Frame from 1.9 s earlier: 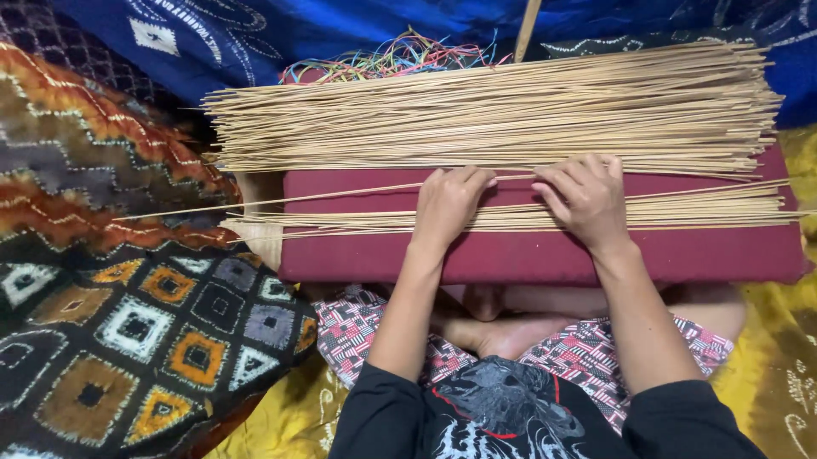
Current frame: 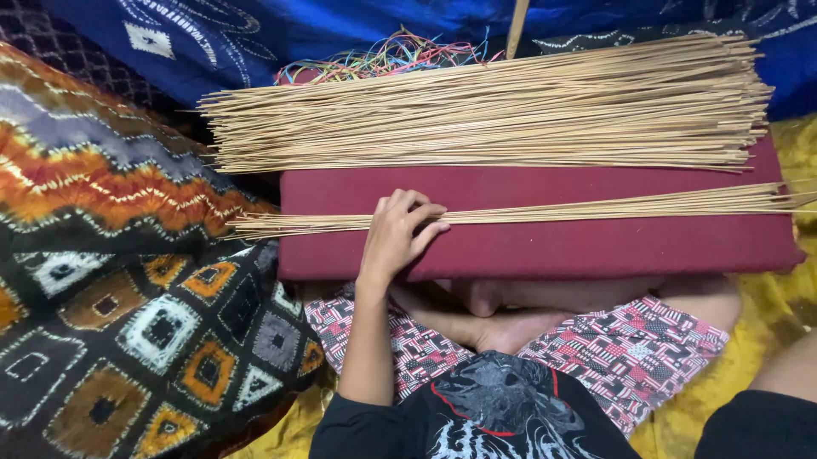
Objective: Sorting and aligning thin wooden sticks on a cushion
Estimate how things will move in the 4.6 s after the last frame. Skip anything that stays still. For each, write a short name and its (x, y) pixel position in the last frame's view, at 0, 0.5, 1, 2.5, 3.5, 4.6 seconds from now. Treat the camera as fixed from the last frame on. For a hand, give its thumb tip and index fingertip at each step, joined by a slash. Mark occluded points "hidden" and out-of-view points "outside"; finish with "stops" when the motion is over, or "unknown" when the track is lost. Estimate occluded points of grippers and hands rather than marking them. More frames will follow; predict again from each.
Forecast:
single thin wooden stick: hidden hidden hidden (347, 196) (390, 177) (432, 173)
left hand: (447, 227)/(444, 213) (450, 223)/(446, 211) (445, 201)/(442, 190) (484, 186)/(484, 188) (471, 178)/(477, 173) (471, 176)/(473, 172)

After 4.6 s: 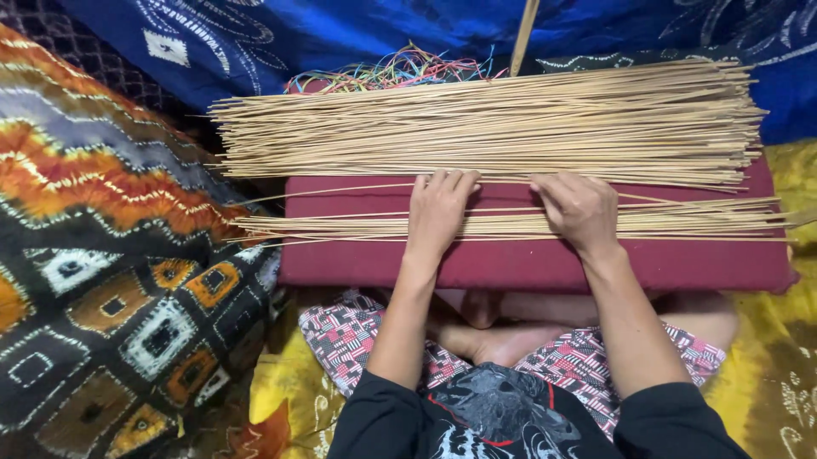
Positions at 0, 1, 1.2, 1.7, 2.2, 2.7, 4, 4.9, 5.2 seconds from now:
single thin wooden stick: (440, 182) (504, 187) (532, 178) (561, 190) (594, 197) (626, 197) (606, 185) (559, 181) (548, 180)
left hand: (479, 187)/(480, 183) (484, 189)/(485, 187) (462, 182)/(468, 178) (470, 188)/(480, 182) (475, 191)/(487, 180) (472, 191)/(486, 179) (462, 186)/(472, 179) (474, 186)/(476, 183) (465, 186)/(472, 182)
right hand: (531, 188)/(530, 184) (529, 189)/(524, 185) (545, 180)/(542, 176) (531, 190)/(528, 186) (534, 187)/(527, 184) (535, 187)/(528, 179) (541, 179)/(543, 177) (538, 183)/(540, 181) (544, 179)/(551, 179)

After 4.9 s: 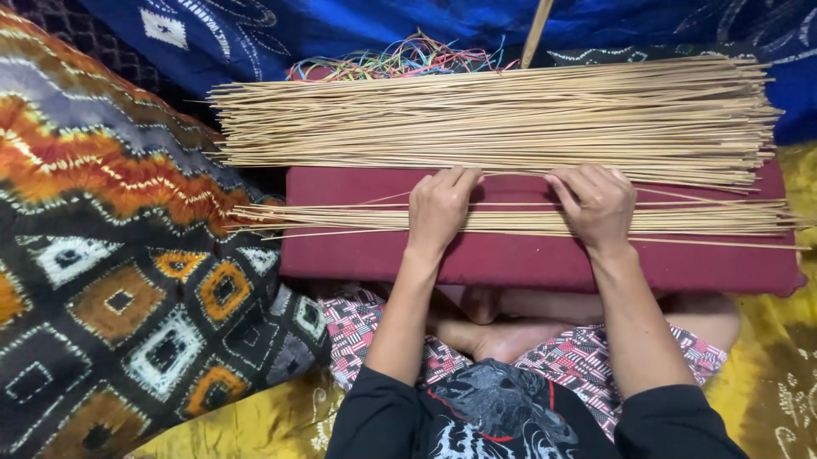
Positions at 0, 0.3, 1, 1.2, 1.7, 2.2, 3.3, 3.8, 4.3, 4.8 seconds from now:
single thin wooden stick: (568, 179) (557, 177) (525, 180) (518, 174) (456, 180) (460, 183) (422, 178) (410, 178) (442, 187) (457, 176)
left hand: (481, 182)/(483, 178) (472, 181)/(479, 177) (479, 185)/(490, 182) (471, 179)/(479, 175) (486, 183)/(488, 180) (479, 181)/(486, 180) (495, 185)/(500, 184) (496, 181)/(496, 182) (495, 183)/(496, 182) (479, 176)/(478, 172)
right hand: (546, 180)/(548, 178) (553, 176)/(559, 177) (543, 180)/(548, 182) (547, 180)/(553, 182) (541, 183)/(546, 182) (543, 181)/(546, 180) (538, 186)/(541, 183) (550, 183)/(554, 180) (556, 182)/(553, 179) (586, 170)/(582, 167)

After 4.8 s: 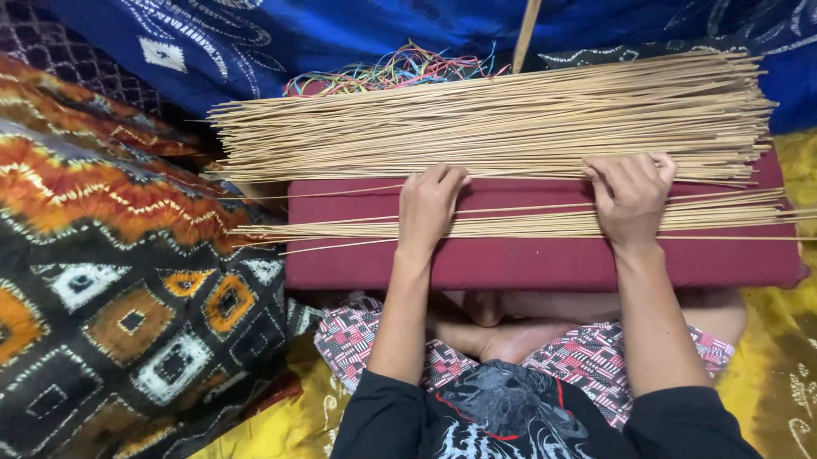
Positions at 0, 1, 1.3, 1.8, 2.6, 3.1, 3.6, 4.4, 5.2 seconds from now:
single thin wooden stick: hidden hidden hidden hidden hidden (381, 163) (347, 192) (351, 201) (385, 208)
left hand: (474, 180)/(473, 176) (460, 232)/(450, 207) (464, 240)/(446, 219) (456, 230)/(441, 214) (481, 156)/(480, 154) (490, 158)/(482, 151) (479, 196)/(471, 192) (493, 200)/(489, 198) (472, 195)/(482, 194)
right hand: (581, 169)/(577, 166) (605, 233)/(606, 198) (599, 236)/(605, 212) (601, 225)/(605, 208) (555, 152)/(557, 147) (558, 150)/(561, 149) (555, 187)/(558, 184) (529, 201)/(526, 198) (522, 196)/(517, 194)

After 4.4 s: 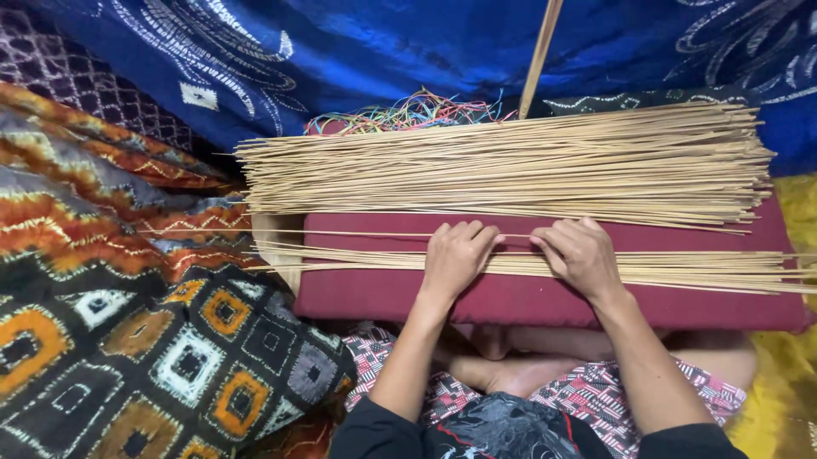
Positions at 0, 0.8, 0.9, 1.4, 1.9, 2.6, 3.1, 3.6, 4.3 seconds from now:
single thin wooden stick: (364, 235) (396, 241) (393, 232) (408, 227) (426, 231) (454, 220) (454, 224) (452, 217) (475, 210)
left hand: (499, 238)/(495, 235) (479, 232)/(489, 231) (480, 230)/(489, 229) (476, 229)/(482, 222) (466, 227)/(477, 225) (467, 219)/(478, 217) (473, 226)/(474, 226) (466, 220)/(476, 218) (457, 218)/(471, 213)
right hand: (534, 239)/(532, 236) (527, 234)/(522, 232) (529, 232)/(525, 230) (536, 226)/(533, 224) (534, 226)/(535, 220) (541, 219)/(544, 218) (537, 223)/(542, 221) (542, 214)/(545, 210) (549, 215)/(546, 211)

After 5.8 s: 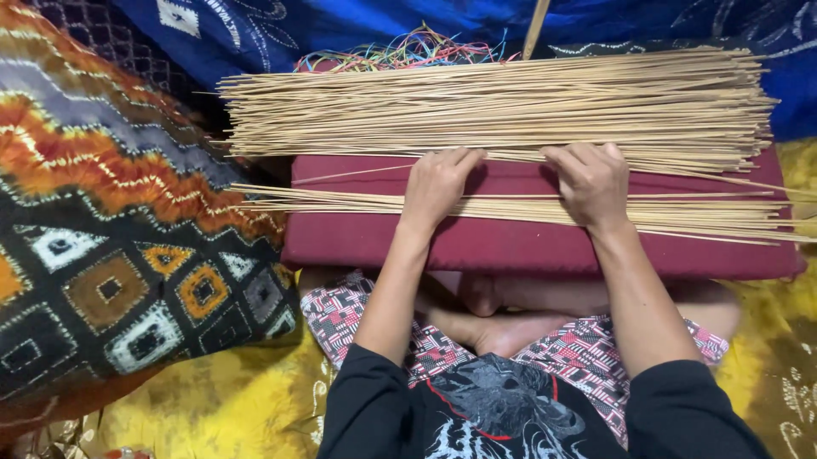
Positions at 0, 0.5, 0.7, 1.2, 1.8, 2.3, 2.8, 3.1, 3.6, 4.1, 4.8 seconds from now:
single thin wooden stick: (543, 157) (571, 153) (579, 161) (606, 154) (638, 169) (649, 158) (635, 159) (591, 158) (555, 153) (531, 159) (522, 158)
left hand: (466, 160)/(480, 157) (459, 156)/(474, 151) (469, 161)/(482, 159) (467, 162)/(483, 157) (470, 165)/(487, 157) (448, 161)/(469, 159) (443, 152)/(457, 151) (463, 162)/(473, 160) (451, 158)/(465, 157) (468, 160)/(473, 161) (462, 155)/(464, 156)
right hand: (553, 158)/(545, 155) (558, 149)/(560, 145) (543, 161)/(541, 158) (554, 157)/(548, 154) (543, 162)/(542, 160) (548, 158)/(551, 157) (553, 155)/(553, 153) (546, 159)/(548, 159) (555, 153)/(558, 157) stops

